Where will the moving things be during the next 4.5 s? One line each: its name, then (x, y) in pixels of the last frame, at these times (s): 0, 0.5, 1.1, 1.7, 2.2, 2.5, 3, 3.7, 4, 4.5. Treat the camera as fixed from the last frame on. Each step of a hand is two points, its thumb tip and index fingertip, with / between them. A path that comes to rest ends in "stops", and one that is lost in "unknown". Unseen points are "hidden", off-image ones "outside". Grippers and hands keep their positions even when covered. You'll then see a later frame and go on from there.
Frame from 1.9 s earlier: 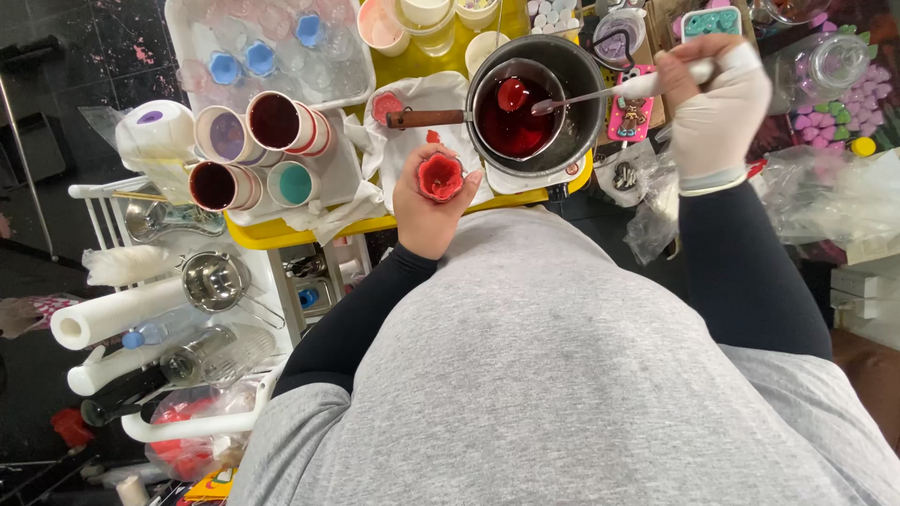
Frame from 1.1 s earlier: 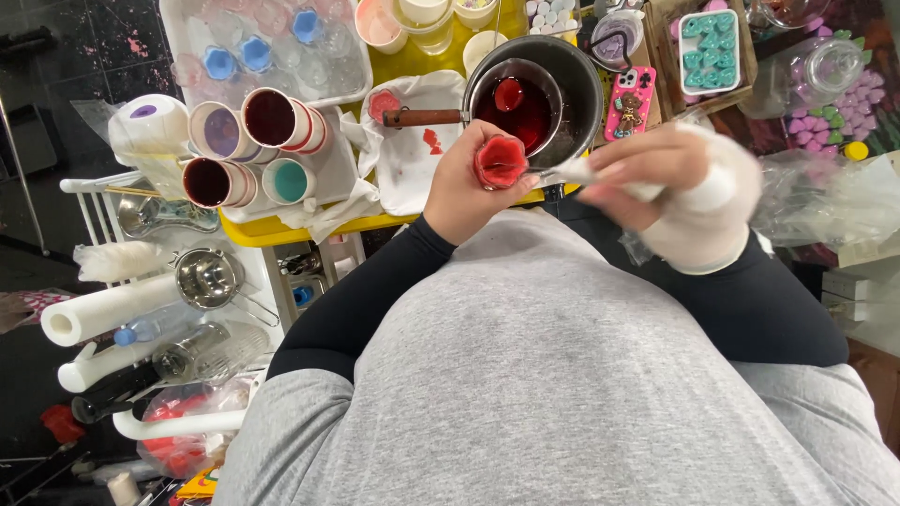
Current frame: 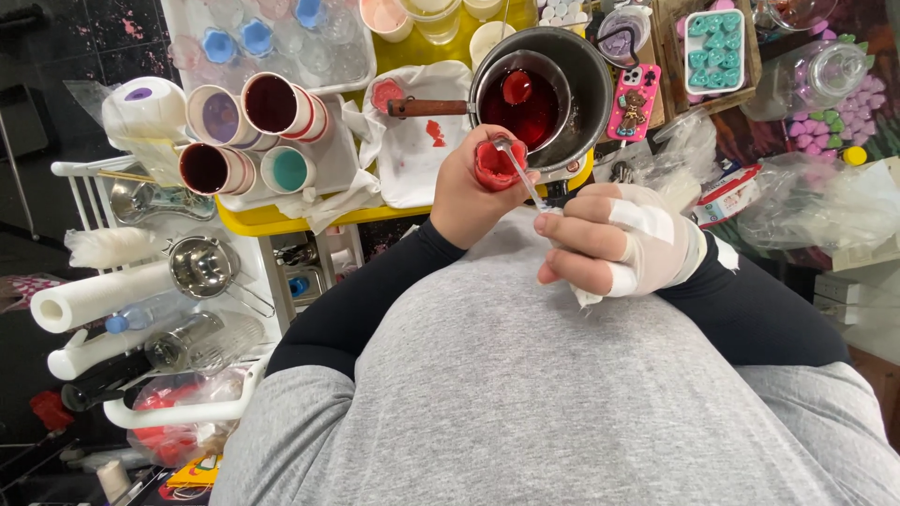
small glass with red wax: (499, 163) (498, 167) (514, 193) (509, 161) (473, 150) (465, 153) (506, 146) (504, 157) (501, 167) (516, 190)
long metal spoon with white wrapped handle: (544, 211) (547, 213) (562, 172) (587, 99) (593, 117) (598, 116) (613, 180) (561, 202) (550, 200) (572, 135)
left hand: (537, 181)/(514, 147) (535, 183)/(515, 151) (536, 203)/(528, 174) (527, 178)/(514, 141) (505, 158)/(476, 133) (497, 163)/(467, 128) (537, 164)/(516, 125) (534, 173)/(515, 136) (526, 185)/(512, 148) (538, 205)/(525, 168)
right hand: (531, 270)/(553, 253) (535, 276)/(560, 255) (551, 174)/(580, 159) (631, 42)/(628, 59) (605, 118)/(621, 121) (609, 118)/(619, 124) (616, 219)/(635, 196) (548, 259)/(576, 242) (532, 247)/(560, 235) (574, 114)/(589, 105)

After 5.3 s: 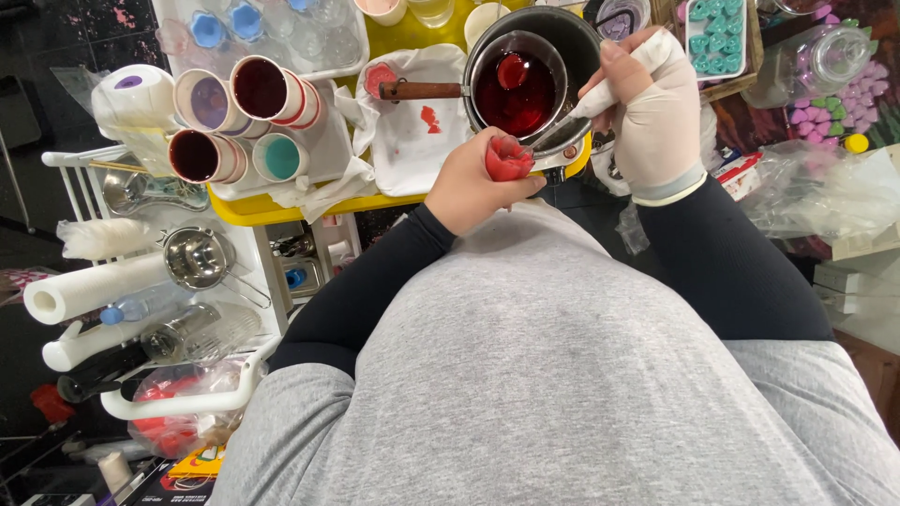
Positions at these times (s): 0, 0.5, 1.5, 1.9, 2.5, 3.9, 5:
small glass with red wax: (508, 159) (506, 137) (494, 121) (479, 133) (504, 135) (515, 177) (487, 161)
long metal spoon with white wrapped handle: (591, 104) (598, 86) (609, 74) (597, 104) (639, 109) (577, 161) (584, 109)
left hand: (542, 186)/(519, 157) (534, 161)/(506, 126) (521, 140)/(490, 106) (505, 160)/(484, 102) (531, 153)/(502, 113) (532, 193)/(534, 161) (509, 178)/(506, 145)
right hand: (618, 51)/(615, 68) (632, 32)/(633, 42) (638, 41)/(642, 46) (590, 125)/(617, 115) (696, 89)/(692, 102) (572, 176)/(602, 155) (584, 126)/(604, 110)

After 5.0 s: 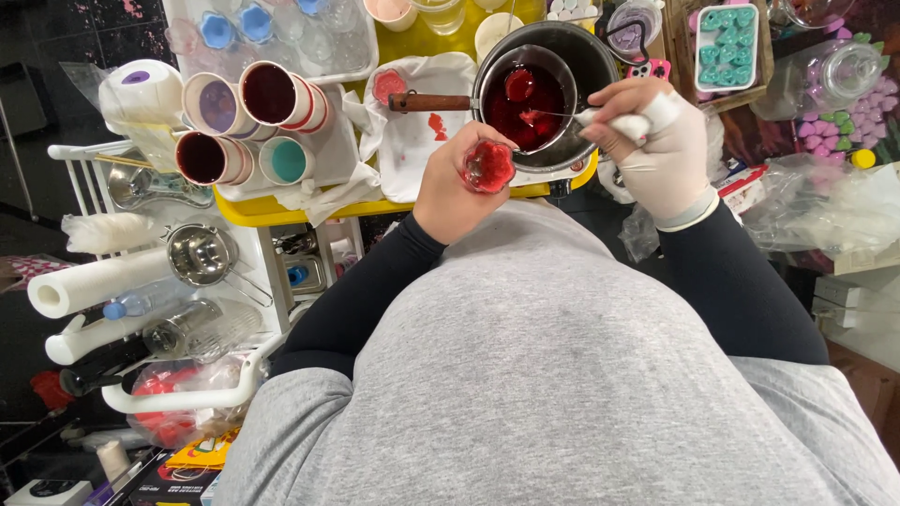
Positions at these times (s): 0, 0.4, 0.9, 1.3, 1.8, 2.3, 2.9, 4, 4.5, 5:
small glass with red wax: (487, 166) (480, 166) (475, 168) (475, 161) (485, 148) (512, 142) (481, 181) (453, 180) (456, 184) (468, 198)
long metal spoon with white wrapped handle: (584, 117) (578, 122) (573, 130) (610, 97) (633, 95) (626, 148) (545, 205) (512, 213) (510, 218) (515, 159)
left hand: (508, 184)/(506, 150) (503, 184)/(498, 149) (498, 185)/(493, 150) (504, 176)/(491, 144) (512, 171)/(495, 122) (552, 163)/(517, 125) (516, 177)/(483, 153) (489, 188)/(457, 164) (483, 194)/(455, 167) (489, 205)/(468, 177)
right hand: (583, 133)/(604, 118) (582, 147)/(596, 136) (585, 153)/(587, 142) (633, 92)/(648, 91) (675, 75)/(684, 73) (669, 158)/(686, 144) (555, 264)/(571, 236) (528, 284)/(539, 250) (513, 273)/(529, 252) (522, 145)/(543, 144)

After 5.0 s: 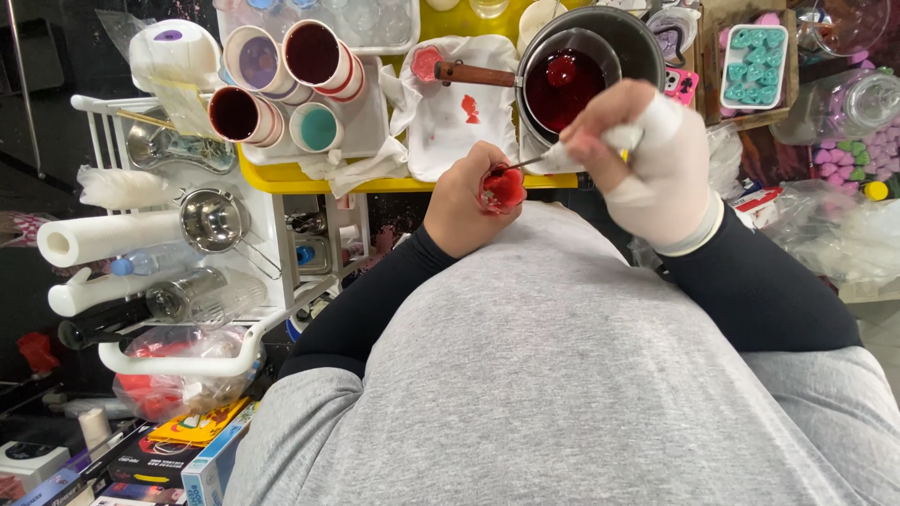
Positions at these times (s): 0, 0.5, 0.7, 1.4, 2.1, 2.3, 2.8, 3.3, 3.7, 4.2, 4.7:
small glass with red wax: (501, 188) (498, 162) (497, 147) (499, 143) (523, 130) (521, 134) (521, 142) (528, 161) (529, 168) (523, 157) (515, 144)
long metal spoon with white wrapped handle: (561, 150) (582, 118) (622, 100) (664, 99) (598, 158) (594, 169) (591, 176) (588, 170) (588, 134) (608, 118) (677, 96)
left hand: (521, 197)/(504, 167) (514, 180)/(495, 142) (515, 164)/(492, 130) (529, 157)/(502, 128) (553, 155)/(539, 109) (553, 154)/(526, 118) (541, 157)/(523, 124) (542, 172)/(531, 139) (543, 172)/(527, 146) (539, 164)/(518, 136) (533, 155)/(510, 126)
right hand: (570, 137)/(592, 137) (630, 54)/(623, 65) (695, 42)/(676, 68) (665, 119)/(696, 111) (595, 217)/(632, 194) (582, 229)/(613, 205) (578, 238)/(608, 215) (572, 213)/(604, 202) (589, 117)/(612, 113) (655, 63)/(649, 75) (706, 81)/(718, 89)

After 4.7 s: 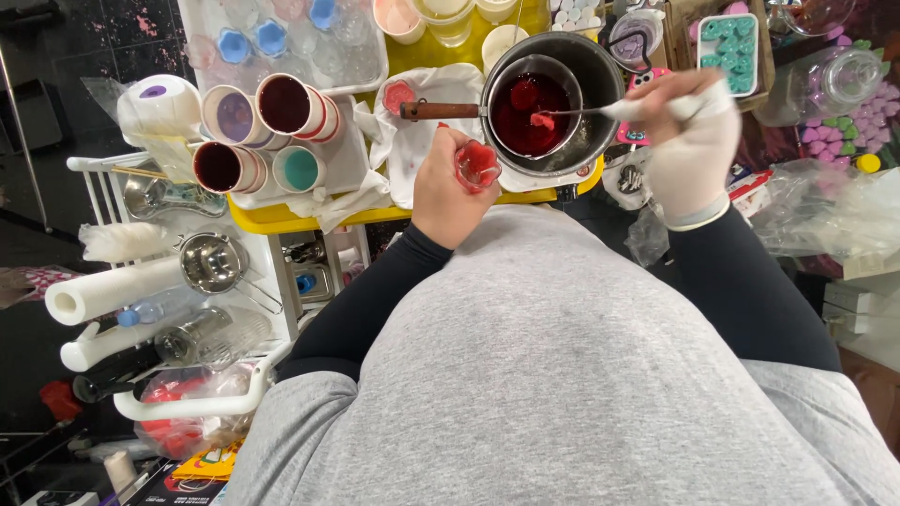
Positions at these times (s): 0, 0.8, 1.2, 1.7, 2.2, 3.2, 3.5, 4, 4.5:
small glass with red wax: (477, 166) (476, 162) (473, 163) (469, 163) (479, 166) (510, 150) (510, 149) (512, 149) (517, 150)
long metal spoon with white wrapped handle: (622, 110) (599, 117) (584, 117) (617, 110) (627, 116) (592, 210) (590, 203) (592, 203) (579, 198)
left hand: (496, 174)/(470, 149) (502, 170)/(471, 145) (501, 171)/(468, 148) (498, 170)/(463, 149) (496, 179)/(471, 142) (549, 168)/(514, 137) (544, 164)/(510, 132) stops
right hand: (646, 94)/(658, 100) (625, 101)/(630, 98) (597, 102)/(605, 95) (654, 94)/(677, 78) (674, 99)/(687, 96) (600, 281)/(636, 252) (587, 271)/(625, 251) (589, 268)/(626, 253) (562, 252)/(598, 249)

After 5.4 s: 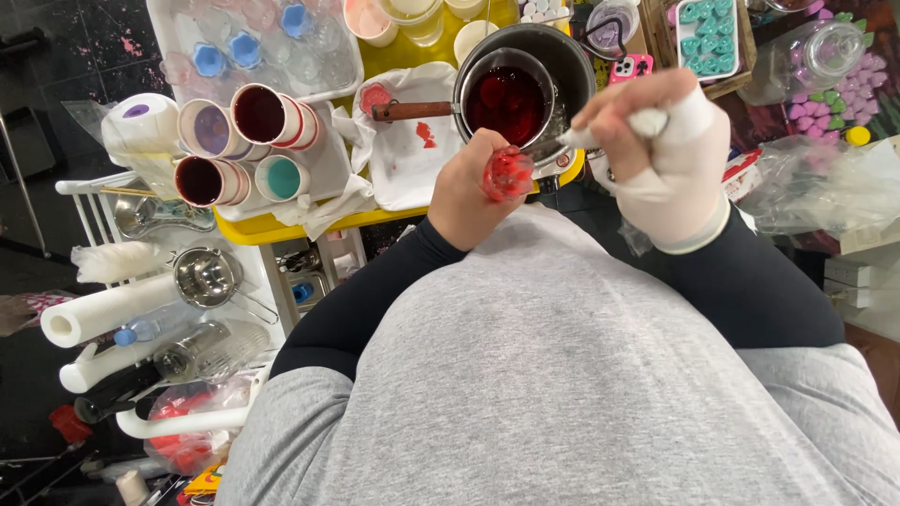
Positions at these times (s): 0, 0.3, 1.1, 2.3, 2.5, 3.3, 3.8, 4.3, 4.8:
small glass with red wax: (506, 174) (497, 169) (431, 192) (460, 164) (466, 162) (494, 157) (465, 142) (462, 137) (459, 131)
long metal spoon with white wrapped handle: (572, 138) (572, 119) (565, 128) (624, 116) (638, 104) (573, 172) (518, 184) (513, 181) (504, 180)
left hand: (529, 185)/(506, 152) (518, 178)/(493, 146) (475, 177)/(430, 159) (485, 169)/(456, 142) (488, 167)/(465, 127) (464, 143)/(487, 127) (433, 99)/(472, 93) (426, 88)/(464, 85) (418, 82)/(460, 85)
right hand: (597, 118)/(618, 113) (612, 69)/(617, 76) (577, 147)/(578, 143) (671, 110)/(679, 96) (695, 98)/(705, 84) (583, 195)/(618, 187) (527, 219)/(535, 227) (517, 231)/(533, 226) (507, 229)/(525, 221)

